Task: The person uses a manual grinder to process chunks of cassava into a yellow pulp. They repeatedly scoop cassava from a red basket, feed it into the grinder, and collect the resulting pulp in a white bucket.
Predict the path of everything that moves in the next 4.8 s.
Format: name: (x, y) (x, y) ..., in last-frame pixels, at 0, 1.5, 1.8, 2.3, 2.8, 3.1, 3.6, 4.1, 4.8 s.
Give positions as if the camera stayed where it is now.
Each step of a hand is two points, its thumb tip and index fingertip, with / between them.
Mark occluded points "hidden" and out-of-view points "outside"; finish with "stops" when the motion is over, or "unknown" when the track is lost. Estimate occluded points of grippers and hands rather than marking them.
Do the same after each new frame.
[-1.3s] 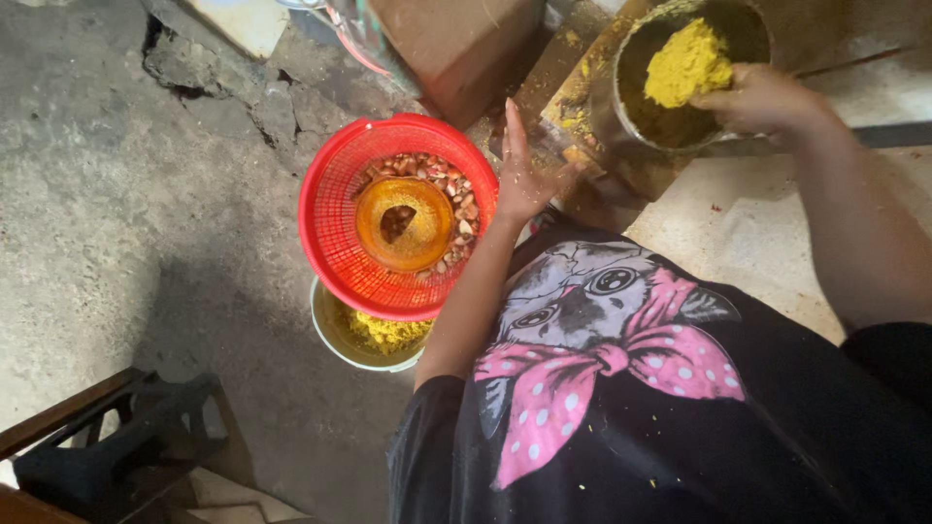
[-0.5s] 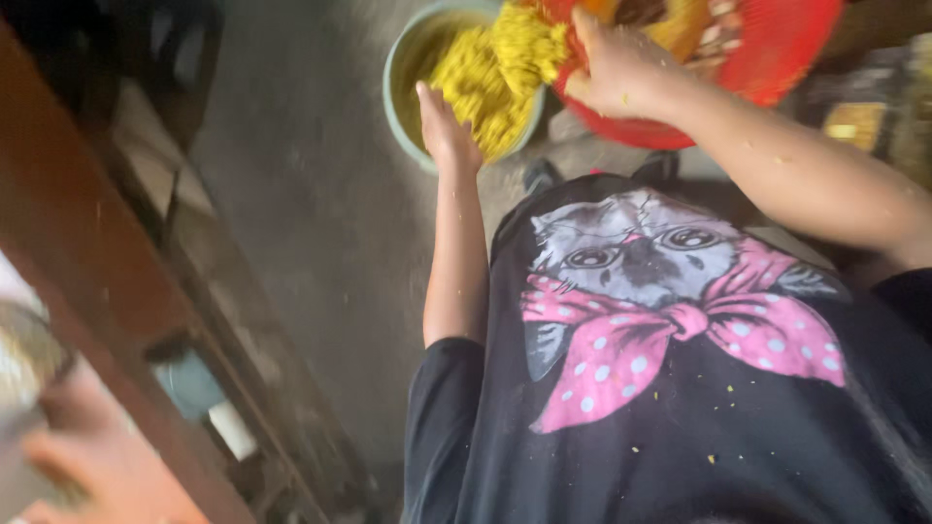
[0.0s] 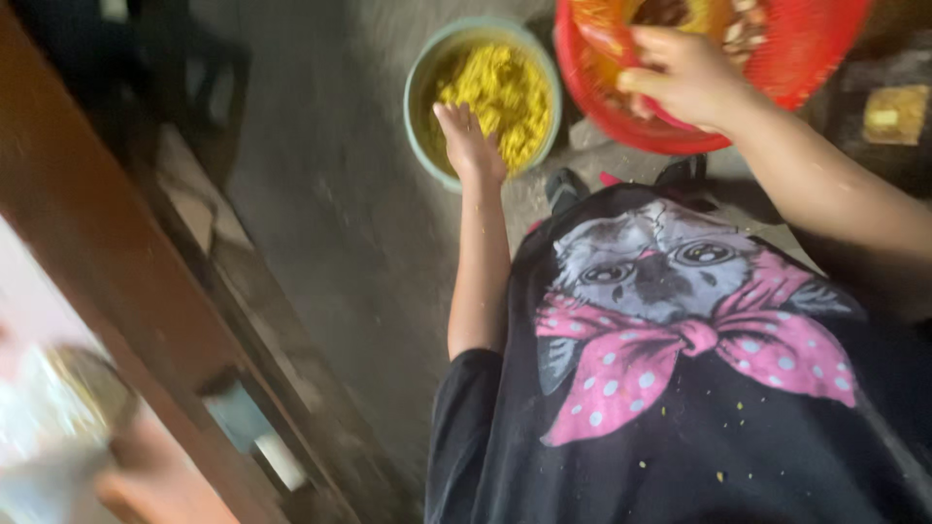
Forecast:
red-orange plastic rice paddle: (619, 51) outside outside (867, 204) outside outside outside outside (685, 84)
left hand: (435, 112)/(449, 106) outside outside outside outside outside outside (882, 168)/(850, 54) (493, 182)/(480, 171)
right hand: (628, 78)/(620, 55) outside (917, 213)/(911, 219) (856, 159)/(855, 154) outside outside outside outside (677, 118)/(690, 106)

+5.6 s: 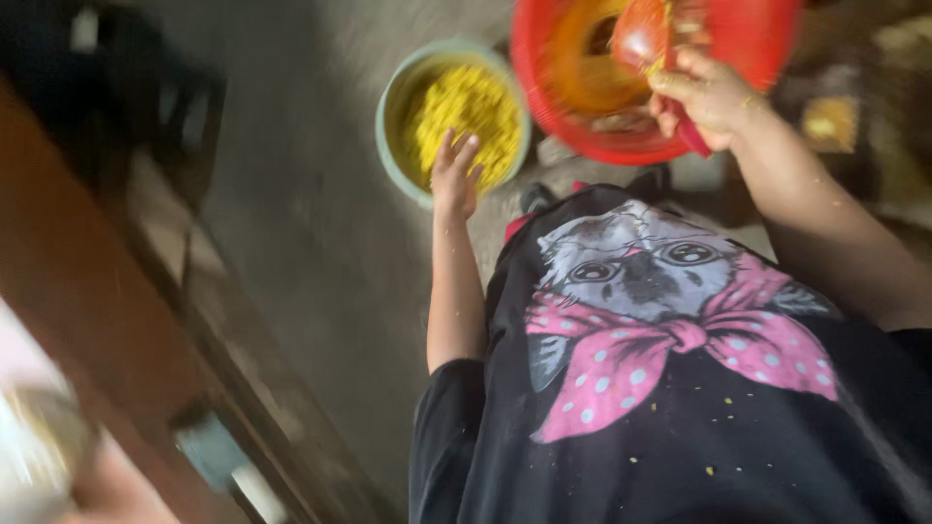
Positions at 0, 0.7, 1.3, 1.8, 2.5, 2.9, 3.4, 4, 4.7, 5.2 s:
red-orange plastic rice paddle: (655, 65) outside outside outside hidden hidden outside outside (491, 129) (570, 125)
left hand: (470, 144)/(450, 130) (885, 220)/outside outside outside outside outside (903, 197)/(911, 67) (839, 176)/(815, 65) (412, 215)/(370, 225) (442, 167)/(395, 167)
right hand: (652, 77)/(647, 71) outside outside outside (859, 204)/(849, 202) (880, 175)/(864, 166) outside outside (514, 143)/(514, 123) (579, 146)/(571, 144)

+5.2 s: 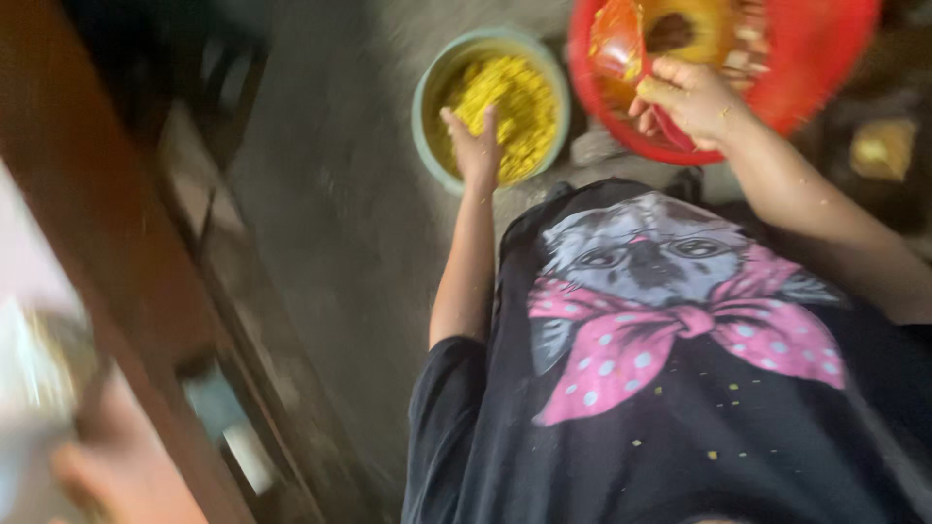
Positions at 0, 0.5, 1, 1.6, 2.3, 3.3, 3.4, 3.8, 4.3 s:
red-orange plastic rice paddle: (633, 65) outside outside hidden hidden outside outside outside (721, 159)
left hand: (489, 113)/(441, 113) (802, 129)/(794, 36) outside outside outside outside/(910, 24) (928, 174)/(894, 37) (920, 182)/(830, 77) (651, 203)/(570, 201)
right hand: (640, 88)/(631, 88) outside outside outside (906, 165)/(886, 166) outside outside outside (739, 182)/(730, 157)

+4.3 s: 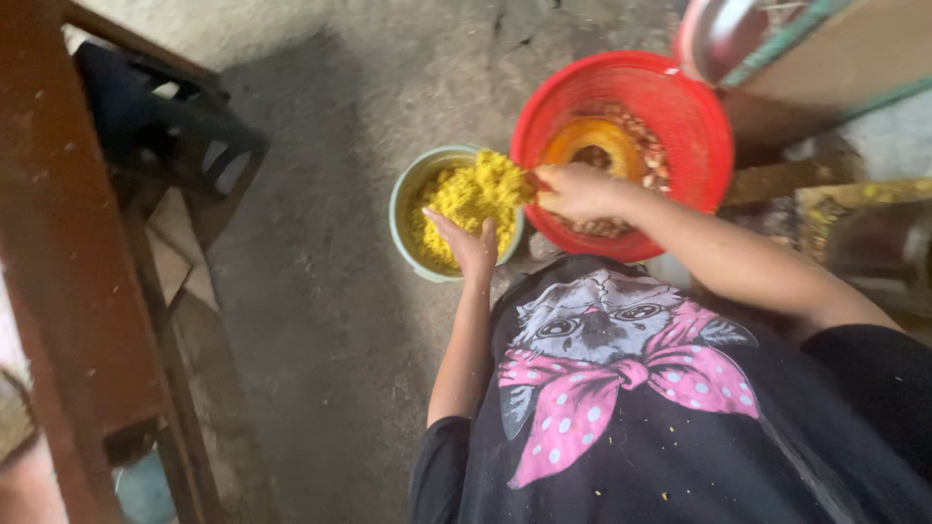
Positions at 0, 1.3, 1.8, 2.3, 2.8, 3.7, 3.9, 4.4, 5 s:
red-orange plastic rice paddle: (530, 180) (486, 183) (474, 169) (457, 120) (577, 140) outside (906, 311) (876, 294) (843, 276)
left hand: (493, 219)/(424, 210) (459, 189)/(462, 172) (447, 169)/(445, 166) (464, 133)/(480, 140) (576, 154)/(586, 152) (809, 261)/(824, 226) (826, 273)/(878, 203) (802, 280)/(851, 213) (802, 279)/(871, 191)
right hand: (542, 199)/(541, 181) (516, 194)/(492, 169) (504, 181)/(488, 158) (481, 142)/(483, 116) (607, 168)/(600, 130) (885, 301)/(882, 302) (852, 301)/(859, 302) (744, 296)/(734, 290) (823, 271)/(825, 270)

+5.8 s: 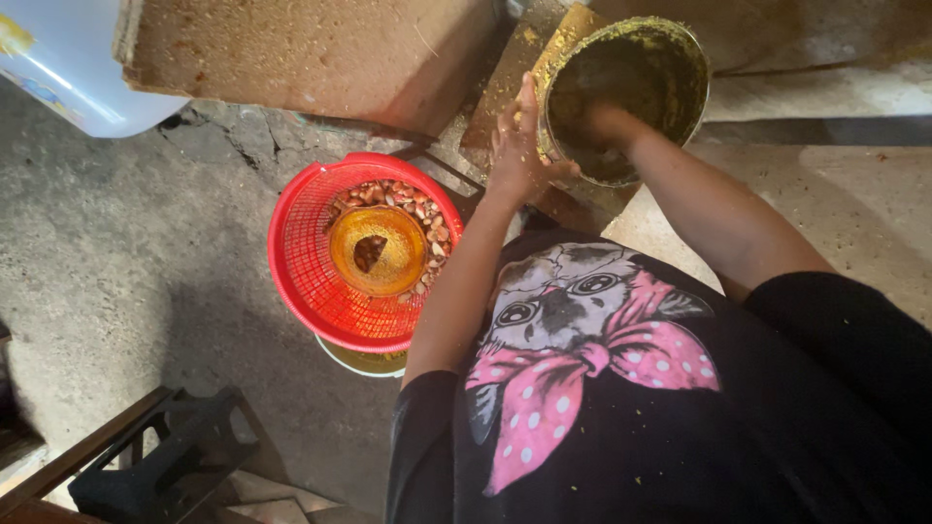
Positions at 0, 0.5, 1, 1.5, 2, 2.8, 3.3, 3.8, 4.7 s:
red-orange plastic rice paddle: (631, 80) (637, 70) (650, 105) (387, 308) (387, 289) (600, 140) (750, 35) (746, 39) hidden
left hand: (573, 173)/(523, 75) (574, 168)/(523, 109) (502, 231)/(475, 213) (378, 355)/(360, 361) (374, 343)/(361, 345) (436, 200)/(420, 191) (456, 198)/(438, 189) (460, 197)/(444, 190) (451, 200)/(436, 194)
right hand: (564, 130)/(573, 123) (636, 99)/(635, 85) (653, 142)/(660, 143) (418, 309)/(388, 289) (413, 299)/(381, 269) (808, 56)/(787, 32) (698, 67)/(694, 64) (686, 71)/(688, 66) (653, 57)/(670, 60)

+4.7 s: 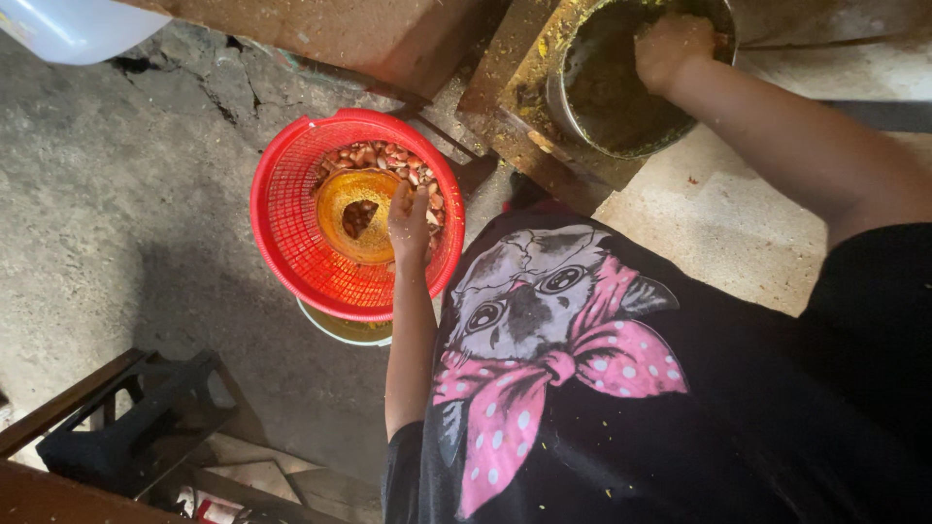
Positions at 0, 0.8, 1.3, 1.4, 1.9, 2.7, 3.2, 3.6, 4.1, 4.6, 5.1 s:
red-orange plastic rice paddle: hidden (706, 54) hidden hidden hidden hidden hidden hidden (642, 9) outside (353, 249)
left hand: (422, 190)/(408, 182) (421, 204)/(405, 197) (420, 212)/(403, 204) (418, 211)/(401, 203) (419, 207)/(403, 198) (420, 207)/(403, 198) (417, 208)/(401, 199) (424, 212)/(403, 205) (428, 209)/(407, 203) (432, 225)/(413, 218) (357, 321)/(349, 316)
right hand: (641, 54)/(658, 58) (671, 99)/(676, 91) (619, 129)/(626, 125) (609, 125)/(616, 125) (636, 86)/(642, 95) (615, 74)/(620, 77) (588, 120)/(592, 125) (585, 47)/(590, 54) outside (640, 16)/(646, 17) (378, 258)/(368, 236)

